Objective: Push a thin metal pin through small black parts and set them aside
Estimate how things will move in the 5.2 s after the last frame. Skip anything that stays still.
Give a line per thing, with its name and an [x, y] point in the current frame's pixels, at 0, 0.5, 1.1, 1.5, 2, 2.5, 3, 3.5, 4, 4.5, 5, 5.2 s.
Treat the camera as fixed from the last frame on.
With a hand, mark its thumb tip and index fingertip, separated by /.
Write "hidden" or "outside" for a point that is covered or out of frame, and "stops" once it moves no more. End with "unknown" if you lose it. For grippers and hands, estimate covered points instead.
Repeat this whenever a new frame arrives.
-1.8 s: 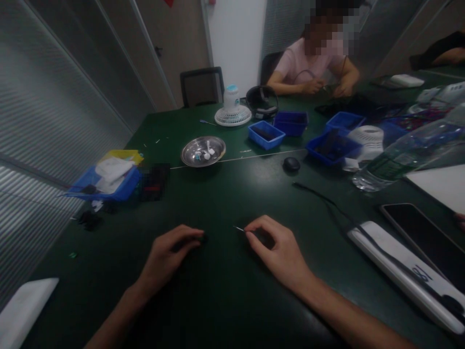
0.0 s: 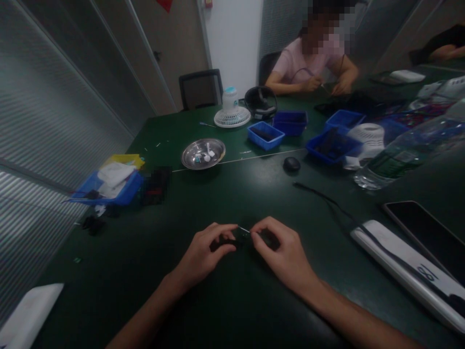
thin metal pin: [245, 230] [251, 221] [250, 223] [249, 223] [248, 224] [243, 236] [243, 240] [241, 241] [244, 239] [241, 242] [241, 243] [243, 235]
small black part: [238, 241] [244, 241] [124, 233] hidden hidden hidden hidden hidden hidden hidden hidden hidden
small black part: hidden hidden hidden [129, 232] [129, 232] [233, 240] [234, 237] [239, 242] [234, 236] [238, 241] [240, 244] [241, 244]
left hand: [232, 248]/[237, 230] [236, 247]/[244, 241] [124, 236]/[118, 228] [126, 239]/[123, 229] [126, 235]/[122, 232] [227, 243]/[227, 244] [230, 239]/[237, 235] [237, 246]/[244, 240] [231, 239]/[236, 236] [234, 243]/[241, 240] [238, 248]/[245, 241] [236, 248]/[241, 224]
right hand: [255, 234]/[253, 238] [260, 226]/[258, 230] [259, 227]/[257, 230] [259, 227]/[256, 231] [258, 227]/[256, 231] [253, 239]/[251, 242] [252, 245]/[252, 247] [249, 247]/[246, 248] [253, 244]/[251, 246] [249, 247]/[246, 249] [248, 246]/[245, 249] [253, 239]/[251, 243]

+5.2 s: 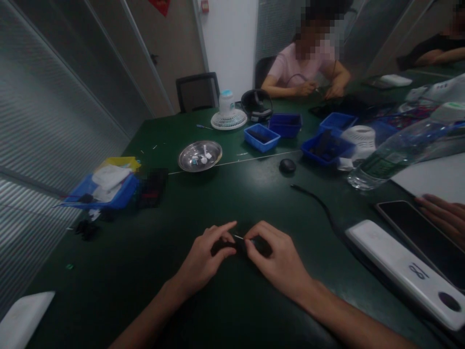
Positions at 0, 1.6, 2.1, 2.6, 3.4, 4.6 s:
thin metal pin: [240, 238] [246, 224] [245, 224] [239, 236] [237, 245] [238, 242]
small black part: hidden [120, 236] [116, 236] [182, 236] [232, 243] [228, 237]
left hand: [233, 250]/[237, 226] [115, 242]/[115, 236] [112, 242]/[110, 236] [178, 240]/[179, 235] [229, 244]/[238, 240] [226, 240]/[232, 236]
right hand: [249, 241]/[247, 246] [256, 229]/[254, 233] [255, 229]/[253, 233] [249, 240]/[246, 243] [247, 249]/[245, 252] [248, 247]/[247, 251]

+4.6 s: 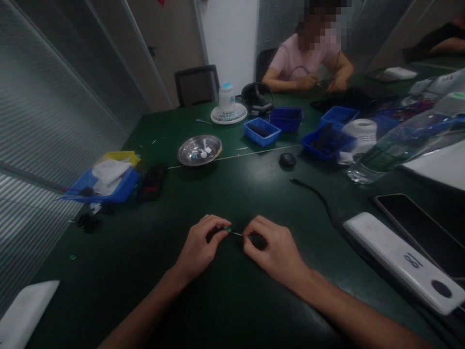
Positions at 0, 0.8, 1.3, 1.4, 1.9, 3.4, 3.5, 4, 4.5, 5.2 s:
thin metal pin: [238, 234] [239, 225] [244, 215] stops
small black part: [227, 229] [235, 233] [240, 240] [237, 246] [223, 231] hidden hidden hidden hidden hidden
left hand: [225, 232]/[232, 228] [229, 238]/[236, 217] [238, 248]/[247, 239] [232, 254]/[243, 243] [135, 227]/[138, 221] [104, 225]/[100, 220] [106, 226]/[102, 222] [114, 225]/[111, 220] [116, 227]/[112, 221] [117, 228]/[114, 222]
right hand: [247, 238]/[246, 242] [249, 230]/[247, 233] [254, 220]/[252, 224] stops

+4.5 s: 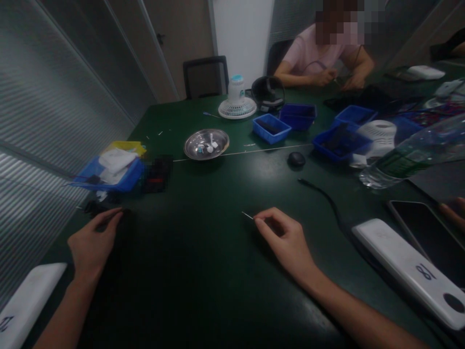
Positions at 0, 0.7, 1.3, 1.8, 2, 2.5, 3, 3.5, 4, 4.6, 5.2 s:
thin metal pin: [248, 215] [248, 215] [248, 216] [248, 216] [248, 216] [241, 226] [240, 235] [237, 238] [237, 239] [249, 214] [249, 215]
small black part: [126, 212] [125, 213] [125, 214] [126, 214] [127, 214] [181, 223] [230, 232] [231, 235] [232, 236] [241, 227] [196, 229]
left hand: [121, 216]/[117, 210] [122, 217]/[119, 210] [119, 218]/[115, 215] [121, 218]/[118, 216] [128, 219]/[122, 216] [177, 224]/[177, 222] [227, 237]/[229, 234] [227, 239]/[232, 230] [230, 245]/[236, 227] [236, 239]/[242, 232] [188, 238]/[191, 232]
right hand: [259, 220]/[256, 224] [260, 221]/[256, 224] [259, 221]/[255, 225] [259, 221]/[256, 225] [258, 220]/[256, 225] [252, 229]/[249, 233] [251, 238]/[249, 241] [247, 242]/[245, 245] [246, 241]/[242, 243] [260, 218]/[257, 222] [260, 219]/[256, 222]

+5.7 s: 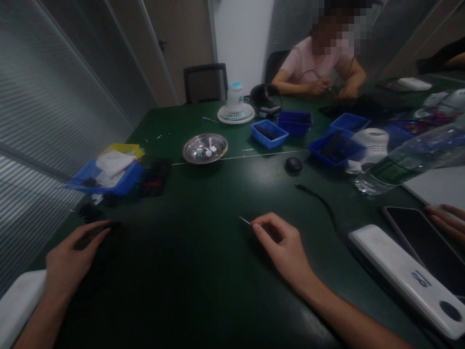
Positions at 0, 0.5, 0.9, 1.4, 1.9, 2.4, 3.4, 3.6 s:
thin metal pin: [246, 221] [245, 221] [245, 222] [244, 223] [239, 234] [238, 238] [247, 220] [247, 220]
small black part: [115, 226] [115, 226] [107, 225] [111, 226] [229, 236] [228, 233] [239, 225] [241, 223]
right hand: [257, 225]/[253, 229] [256, 225]/[253, 229] [256, 226]/[253, 230] [255, 227]/[252, 231] [250, 239]/[249, 242] [248, 243]/[246, 246] [256, 224]/[254, 229] [255, 224]/[254, 228]

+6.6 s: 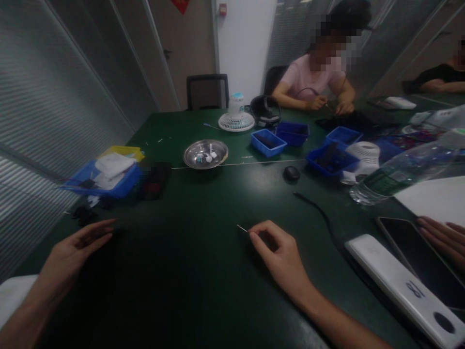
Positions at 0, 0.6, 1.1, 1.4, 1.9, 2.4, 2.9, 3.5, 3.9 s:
thin metal pin: [243, 229] [243, 229] [242, 229] [242, 230] [240, 240] [241, 239] [236, 244] [244, 227] [243, 231]
small black part: [119, 226] [119, 229] [120, 231] [123, 229] [231, 237] [229, 236] [232, 242] [232, 240] [235, 239]
left hand: [114, 232]/[110, 223] [114, 234]/[113, 229] [110, 237]/[114, 229] [116, 239]/[122, 228] [228, 241]/[234, 239] [227, 240]/[233, 236] [227, 243]/[236, 242] [227, 245]/[233, 234] [227, 244]/[236, 236]
right hand: [253, 234]/[252, 239] [253, 234]/[251, 238] [253, 233]/[250, 237] [253, 235]/[250, 239] [249, 245]/[248, 250] [249, 245]/[249, 250] [246, 250]/[243, 253] [253, 235]/[252, 239] [252, 237]/[251, 242]

